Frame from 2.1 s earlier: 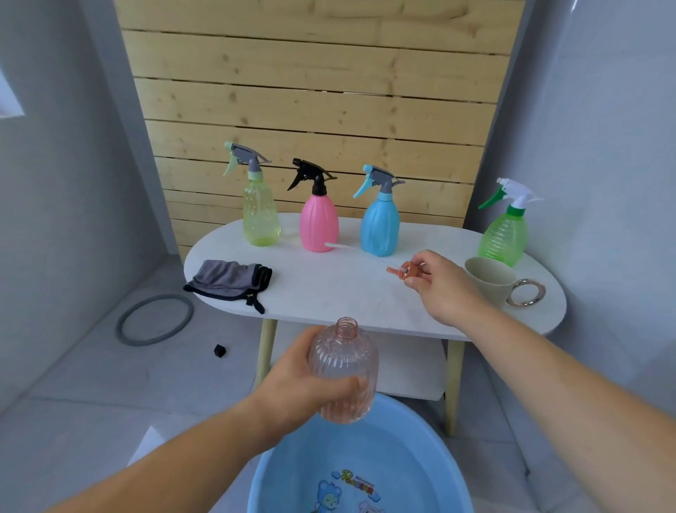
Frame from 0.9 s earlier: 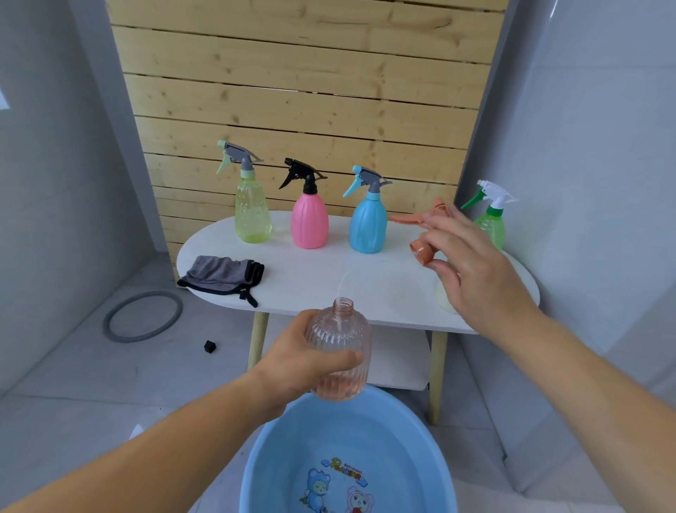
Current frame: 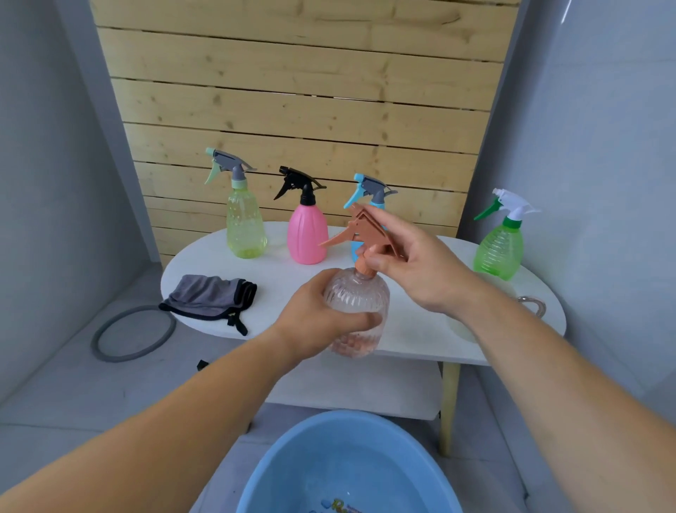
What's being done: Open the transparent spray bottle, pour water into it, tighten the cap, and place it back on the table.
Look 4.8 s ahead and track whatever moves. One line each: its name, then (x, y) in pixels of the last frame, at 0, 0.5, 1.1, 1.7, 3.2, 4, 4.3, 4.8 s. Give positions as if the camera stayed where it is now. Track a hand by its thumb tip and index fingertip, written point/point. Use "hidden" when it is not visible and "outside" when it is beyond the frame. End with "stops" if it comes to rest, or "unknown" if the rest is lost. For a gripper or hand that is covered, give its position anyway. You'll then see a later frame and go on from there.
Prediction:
transparent ribbed bottle: (356, 312) (361, 295) (360, 294) (359, 292) (361, 292) (432, 240) (440, 242) (440, 248)
orange spray head: (365, 237) (364, 233) (357, 235) (355, 235) (360, 235) (436, 187) (442, 193) (445, 202)
left hand: (378, 318)/(359, 280) (376, 301)/(365, 270) (375, 303)/(357, 263) (361, 313)/(358, 267) (373, 315)/(352, 265) (449, 255)/(421, 221) (453, 253)/(429, 224) (453, 259)/(429, 230)
right hand: (367, 257)/(353, 207) (366, 255)/(351, 211) (361, 257)/(343, 208) (356, 254)/(345, 207) (357, 256)/(363, 216) (461, 215)/(452, 193) (457, 215)/(449, 218) (456, 227)/(453, 224)

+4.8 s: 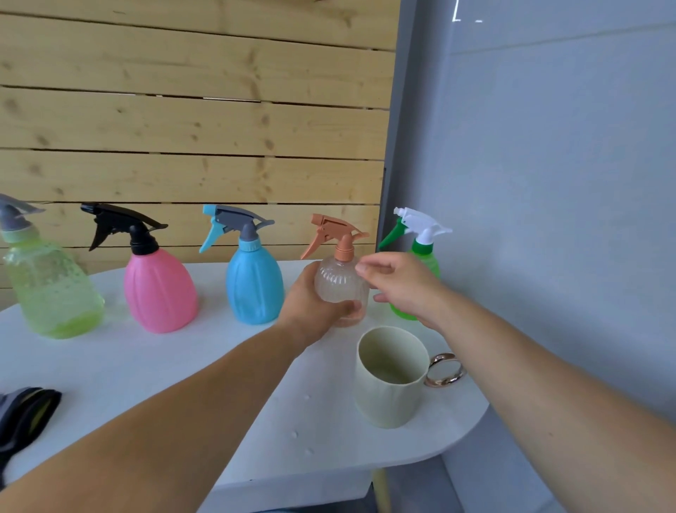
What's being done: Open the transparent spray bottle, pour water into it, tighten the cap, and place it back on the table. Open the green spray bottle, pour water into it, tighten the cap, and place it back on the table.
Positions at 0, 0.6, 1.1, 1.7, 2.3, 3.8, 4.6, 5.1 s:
green ribbed bottle: (412, 287) (412, 287) (412, 287) (411, 257) outside outside outside outside
white and green spray head: (418, 226) (418, 226) (418, 226) (419, 151) (258, 397) (339, 352) (296, 369) (284, 383)
left hand: (360, 304)/(330, 264) (361, 288)/(327, 261) (343, 288)/(329, 300) (371, 297)/(350, 265) outside outside outside outside
right hand: (356, 264)/(353, 259) (361, 264)/(358, 254) (416, 245)/(443, 254) (408, 180)/(417, 188) (219, 506)/(224, 464) (295, 425)/(305, 397) (249, 393)/(282, 399) (267, 387)/(290, 396)

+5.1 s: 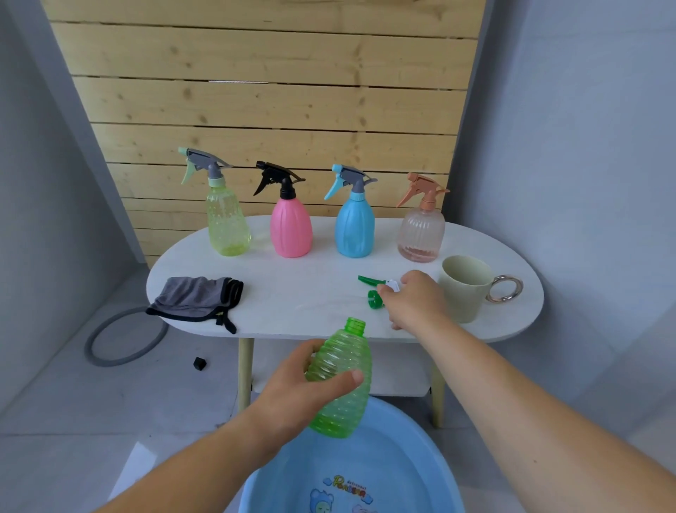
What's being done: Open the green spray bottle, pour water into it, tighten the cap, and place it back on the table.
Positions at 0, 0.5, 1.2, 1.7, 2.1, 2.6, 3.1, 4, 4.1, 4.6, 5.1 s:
green ribbed bottle: (339, 381) (394, 373) (395, 399) (345, 498) (339, 510) outside outside outside outside (315, 510) (321, 485)
cream mug with metal ring handle: (464, 287) (464, 288) (440, 316) (379, 417) (384, 487) (377, 494) (373, 490) (368, 484) (366, 482) (359, 445) (369, 398)
left hand: (361, 378)/(345, 352) (418, 378)/(399, 349) (422, 412)/(402, 368) outside/(358, 458) outside/(343, 478) outside/(330, 491) outside/(332, 490) outside/(330, 494) outside/(329, 494) outside/(315, 480) outside/(331, 449)
right hand: (381, 283)/(395, 291) (520, 266)/(500, 280) (488, 328)/(485, 340) (424, 445)/(430, 472) (403, 482)/(411, 508) (393, 482)/(405, 507) (386, 471)/(391, 494) (383, 469)/(391, 494) (380, 471)/(387, 494) (390, 450)/(392, 472) (425, 416)/(427, 444)

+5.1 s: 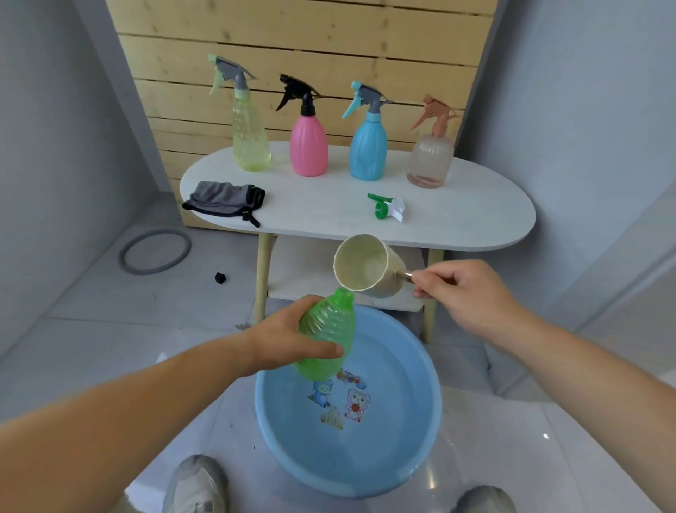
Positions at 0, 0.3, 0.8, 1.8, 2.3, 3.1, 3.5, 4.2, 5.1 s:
green ribbed bottle: (325, 335) (323, 331) (334, 331) (335, 332) (336, 333) (325, 348) (328, 367) (321, 375) (322, 375)
cream mug with metal ring handle: (369, 265) (361, 249) (370, 244) (373, 229) (366, 225) (366, 318) (363, 346) (354, 350) (354, 348)
left hand: (343, 353)/(335, 310) (338, 348)/(333, 306) (349, 343)/(344, 304) (351, 343)/(345, 305) (351, 344)/(344, 305) (337, 363)/(333, 323) (344, 383)/(335, 346) (331, 388)/(328, 360) (333, 385)/(329, 358)
right hand: (413, 273)/(412, 295) (410, 260)/(412, 281) (416, 257)/(415, 268) (421, 253)/(418, 263) (416, 257)/(419, 261) (393, 318)/(395, 338) (379, 350)/(387, 366) (376, 364)/(383, 376) (372, 362)/(386, 377)

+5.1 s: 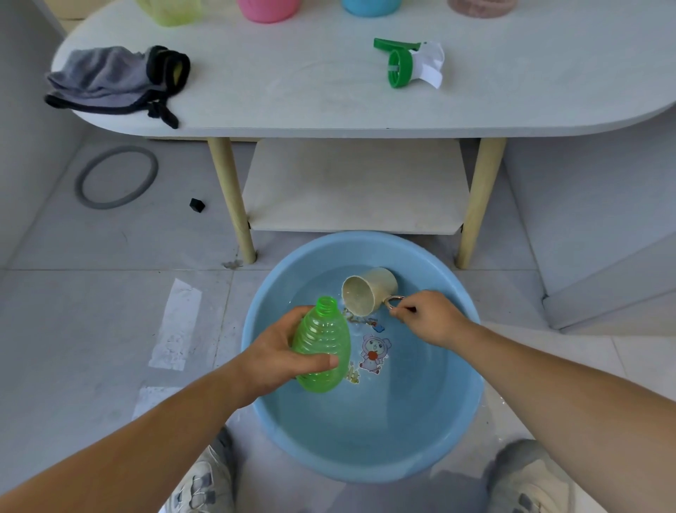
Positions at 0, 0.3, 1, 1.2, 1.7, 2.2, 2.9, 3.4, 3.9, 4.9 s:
green ribbed bottle: (321, 346) (320, 346) (315, 356) (315, 363) (315, 354) stops
cream mug with metal ring handle: (369, 291) (363, 287) (365, 255) (366, 247) (359, 239) (359, 237) (360, 234) (360, 225) (357, 221) (340, 217)
left hand: (336, 363)/(330, 318) (333, 365)/(329, 318) (334, 382)/(327, 309) (335, 397)/(329, 310) (339, 391)/(331, 299) (341, 385)/(330, 299) stops
right hand: (393, 308)/(412, 326) (391, 293)/(396, 316) (422, 256)/(430, 295) (436, 249)/(445, 296) (446, 248)/(461, 296) (437, 247)/(450, 289) (439, 247)/(452, 284) (438, 252)/(451, 277) (443, 258)/(461, 276) (433, 270)/(460, 276)

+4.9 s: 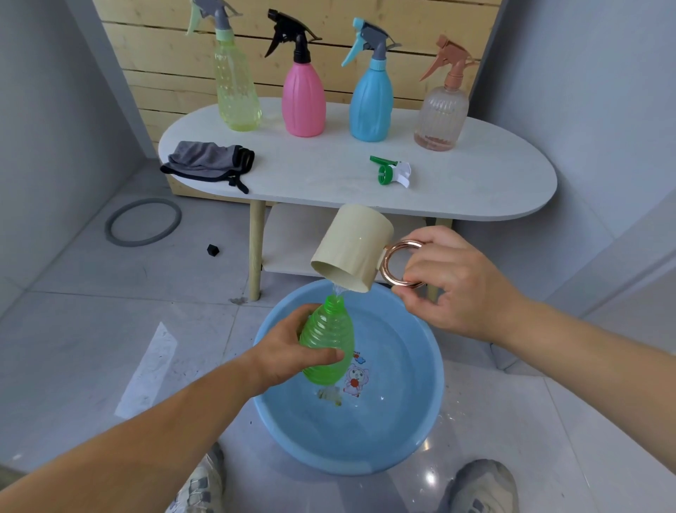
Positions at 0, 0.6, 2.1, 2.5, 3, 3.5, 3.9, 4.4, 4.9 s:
green ribbed bottle: (326, 342) (324, 349) (322, 359) (322, 353) (325, 347) (332, 339) (331, 335) stops
cream mug with metal ring handle: (353, 248) (370, 300) (353, 325) (353, 321) (357, 275) (369, 251) (368, 255) stops
left hand: (343, 356)/(333, 313) (341, 362)/(331, 322) (333, 373)/(327, 344) (335, 366)/(327, 334) (336, 363)/(331, 321) (346, 358)/(340, 312) (348, 352)/(340, 309) stops
right hand: (400, 277)/(414, 282) (391, 310)/(402, 329) (367, 344)/(389, 355) (374, 325)/(377, 343) (394, 279)/(395, 301) (413, 258)/(414, 280) (419, 260)/(412, 280) (415, 265)/(414, 286) (416, 268)/(413, 284)

